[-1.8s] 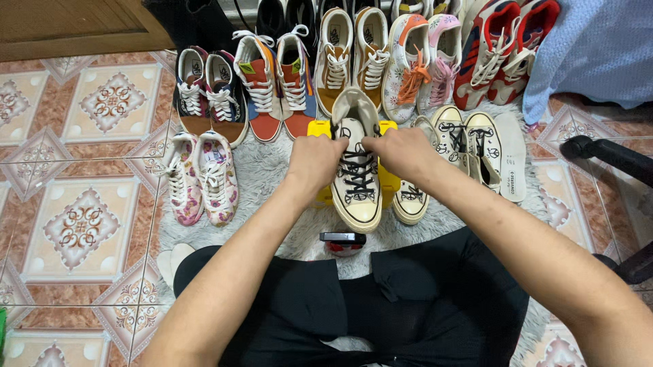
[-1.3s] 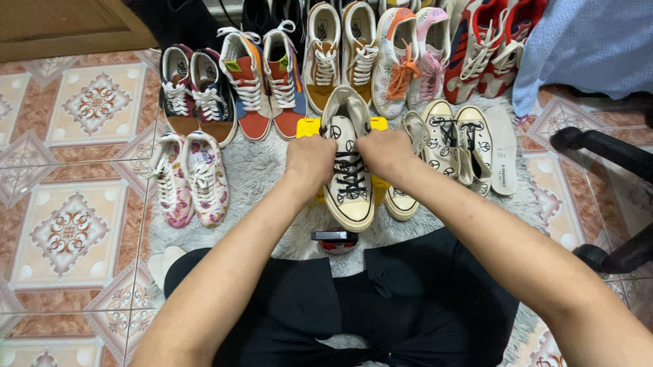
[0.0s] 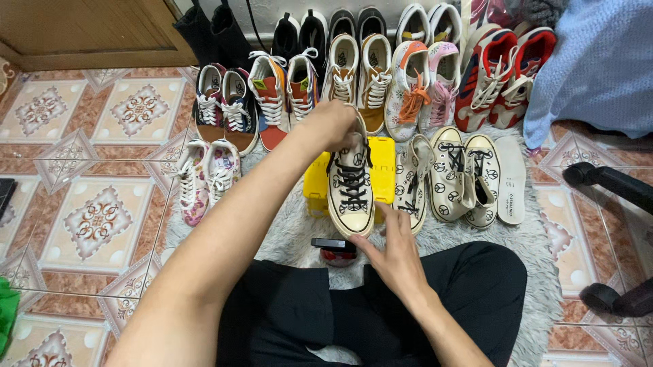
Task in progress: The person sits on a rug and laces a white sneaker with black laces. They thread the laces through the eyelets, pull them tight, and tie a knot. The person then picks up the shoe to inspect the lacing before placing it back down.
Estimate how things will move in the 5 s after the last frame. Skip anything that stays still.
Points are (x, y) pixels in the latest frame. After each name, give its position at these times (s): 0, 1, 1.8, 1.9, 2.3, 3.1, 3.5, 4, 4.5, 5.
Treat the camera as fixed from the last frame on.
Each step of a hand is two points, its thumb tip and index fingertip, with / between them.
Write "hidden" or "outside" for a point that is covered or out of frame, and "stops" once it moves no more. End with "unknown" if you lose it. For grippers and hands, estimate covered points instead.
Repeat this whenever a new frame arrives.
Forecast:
white peace-sign high-top sneaker with black laces: (350, 178) (343, 171) (345, 165) (344, 167) (345, 166) (343, 170) (347, 172) (340, 173) (332, 171) (344, 184)
left hand: (354, 144)/(348, 136) (330, 153)/(320, 151) (321, 160)/(319, 171) (304, 155)/(301, 172) (319, 165)/(317, 174) (286, 131)/(291, 124) (340, 142)/(333, 142) (324, 153)/(315, 152) (294, 144)/(288, 110) (300, 156)/(315, 128)
right hand: (354, 235)/(377, 204) (344, 220)/(370, 163) (369, 201)/(371, 152) (368, 202)/(371, 152) (369, 203)/(372, 154) (360, 213)/(374, 164) (353, 216)/(372, 170) (363, 218)/(375, 159) (355, 188)/(356, 138) (331, 161)/(314, 152)

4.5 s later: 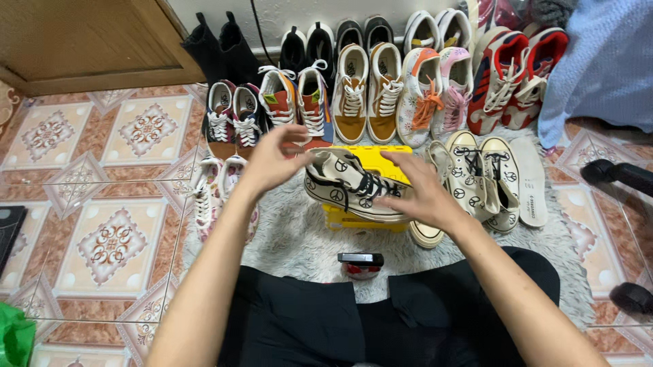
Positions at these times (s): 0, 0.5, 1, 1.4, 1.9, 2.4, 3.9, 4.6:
white peace-sign high-top sneaker with black laces: (355, 188) (359, 203) (352, 194) (347, 192) (329, 162) (243, 199) (296, 195) (287, 202)
white peace-sign high-top sneaker with black laces: (431, 178) (431, 178) (431, 178) (431, 178) (431, 178) (431, 178) (435, 193) (446, 182)
left hand: (315, 162)/(307, 127) (318, 172)/(332, 143) (321, 176)/(317, 156) (371, 216)/(328, 198) (393, 200)/(315, 165) (317, 231)/(266, 201) (302, 229)/(274, 222) (304, 221)/(304, 215)
right hand: (379, 203)/(379, 153) (352, 176)/(334, 168) (340, 165)/(340, 162) (345, 170)/(348, 161) (329, 129)/(336, 122) (257, 140)/(256, 131) (438, 210)/(450, 200) (465, 197)/(459, 189)

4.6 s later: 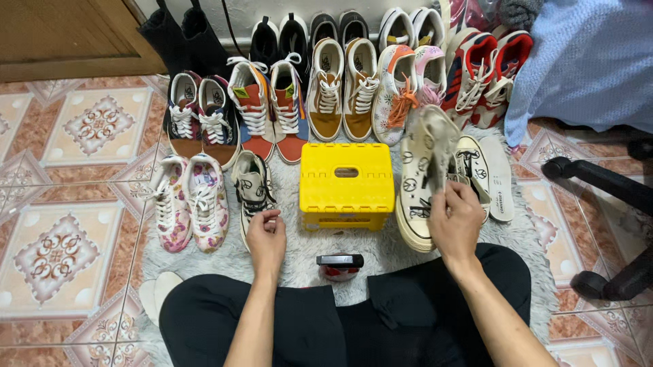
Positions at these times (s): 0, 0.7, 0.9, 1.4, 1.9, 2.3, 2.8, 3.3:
white peace-sign high-top sneaker with black laces: (422, 178) (377, 172) (379, 169) (372, 170) (375, 171) (386, 180) (394, 193) (388, 194)
left hand: (278, 222)/(279, 215) (377, 179)/(348, 140) (370, 158)/(347, 127) (357, 155)/(347, 142) (327, 206)/(322, 189) (390, 207)/(368, 169) (395, 149)/(379, 170) (433, 58)/(444, 61)
right hand: (441, 193)/(435, 186) (380, 153)/(389, 147) (389, 150)/(396, 132) (367, 159)/(364, 158) (377, 174)/(380, 164) (454, 154)/(456, 135) (446, 103)/(459, 53) (370, 180)/(378, 189)

